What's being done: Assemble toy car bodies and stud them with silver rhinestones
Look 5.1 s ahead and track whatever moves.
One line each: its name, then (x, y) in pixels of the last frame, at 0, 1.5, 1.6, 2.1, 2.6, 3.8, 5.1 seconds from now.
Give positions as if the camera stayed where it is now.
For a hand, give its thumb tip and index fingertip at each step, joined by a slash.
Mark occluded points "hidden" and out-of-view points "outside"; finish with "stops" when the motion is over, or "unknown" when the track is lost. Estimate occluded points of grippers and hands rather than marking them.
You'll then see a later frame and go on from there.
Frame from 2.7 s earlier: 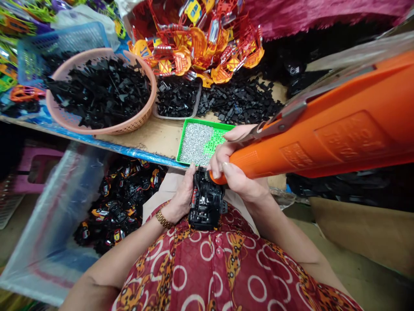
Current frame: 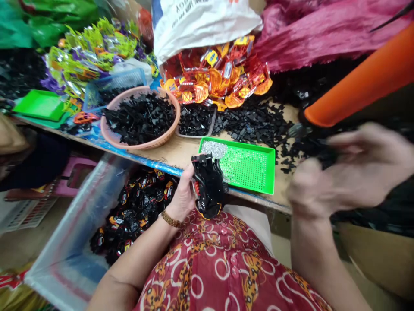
orange and red toy car with black chassis: (208, 185) (177, 191) (177, 192) (180, 193) (181, 196) (179, 195) (189, 205)
left hand: (193, 162)/(206, 158) (172, 164)/(175, 171) (171, 164)/(175, 172) (176, 166)/(178, 173) (177, 167)/(179, 176) (175, 167)/(179, 176) (204, 180)/(201, 190)
right hand: (276, 160)/(325, 127) (159, 126)/(159, 126) (156, 122)/(155, 121) (154, 110)/(155, 115) (161, 118)/(161, 119) (164, 109)/(160, 109) (205, 173)/(207, 171)

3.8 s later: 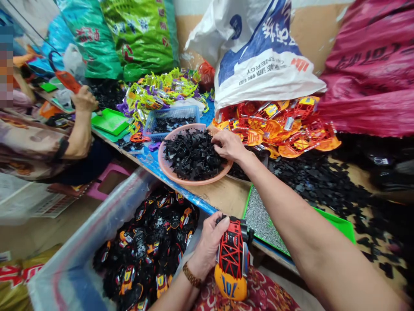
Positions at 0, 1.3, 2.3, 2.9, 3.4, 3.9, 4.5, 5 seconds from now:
orange and red toy car with black chassis: (232, 257) (250, 281) (267, 290) (279, 297) (281, 300) (281, 298) outside (274, 297)
small black plastic car part: hidden (263, 236) (290, 232) (285, 254) (287, 256) (287, 257) (299, 272) (281, 258)
left hand: (230, 218)/(227, 224) (273, 252)/(262, 260) (271, 245)/(268, 248) (291, 270)/(278, 260) (292, 269)/(276, 255) (295, 271)/(279, 265) (296, 283)/(286, 283) (281, 266)/(265, 261)
right hand: (217, 145)/(212, 144) (270, 239)/(274, 238) (288, 243)/(295, 243) (293, 262)/(299, 271) (295, 264)/(308, 273) (295, 261)/(309, 272) (307, 289)/(306, 275) (297, 286)/(285, 266)

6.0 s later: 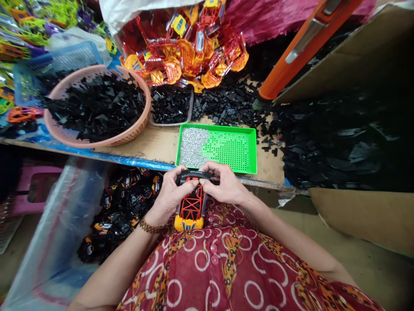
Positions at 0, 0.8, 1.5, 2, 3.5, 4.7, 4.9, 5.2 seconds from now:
orange electric screwdriver: (301, 48) outside hidden (298, 92) (278, 86) (337, 107) (335, 108) (330, 112)
orange and red toy car with black chassis: (191, 204) (191, 203) (191, 201) (192, 198) (192, 199) (205, 198) stops
small black plastic car part: (195, 175) (193, 174) (193, 171) (195, 170) (195, 170) (206, 169) stops
left hand: (199, 181)/(186, 182) (196, 177)/(194, 176) (192, 175)/(187, 176) (195, 172)/(192, 177) (193, 173)/(193, 174) (205, 174)/(199, 171) (205, 174)/(201, 172) (207, 172)/(202, 176)
right hand: (201, 184)/(199, 179) outside (353, 31)/(325, 9) (244, 106)/(247, 104) (235, 102)/(245, 95) (249, 135)/(248, 114) (244, 138)/(245, 117) (243, 138)/(246, 121)

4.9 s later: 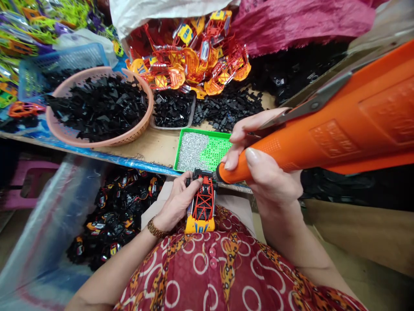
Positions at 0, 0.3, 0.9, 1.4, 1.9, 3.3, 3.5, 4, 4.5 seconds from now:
orange electric screwdriver: (330, 130) (326, 133) (341, 147) (338, 79) (279, 91) (361, 93) (334, 130) (325, 137) (323, 145)
right hand: (243, 152)/(245, 130) (241, 152)/(245, 134) (268, 161)/(276, 142) (262, 105)/(269, 91) (235, 106)/(242, 96) (291, 111)/(299, 85) (279, 142)/(281, 118) (252, 154)/(252, 137) (248, 164)/(253, 143)

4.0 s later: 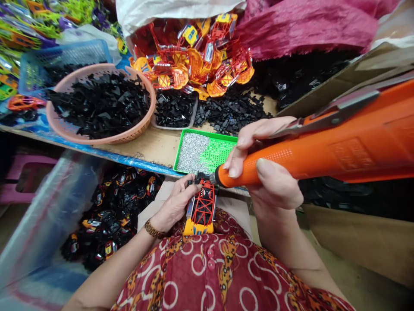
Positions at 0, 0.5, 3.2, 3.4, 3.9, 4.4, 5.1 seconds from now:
orange electric screwdriver: (330, 145) (327, 153) (348, 156) (352, 137) (348, 115) (333, 115) hidden
orange and red toy car with black chassis: (201, 206) (202, 206) hidden (201, 207) (201, 207) (201, 210) (163, 190)
right hand: (255, 159)/(255, 142) (251, 169)/(255, 147) (304, 159)/(329, 124) (283, 154)/(296, 126) (269, 135)/(279, 120) (266, 133)/(277, 116) unknown

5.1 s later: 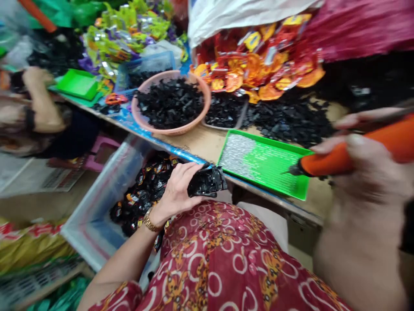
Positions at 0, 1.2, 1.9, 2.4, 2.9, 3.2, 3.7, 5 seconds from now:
orange and red toy car shell: hidden hidden hidden hidden (224, 68) (258, 113) (261, 175) hidden

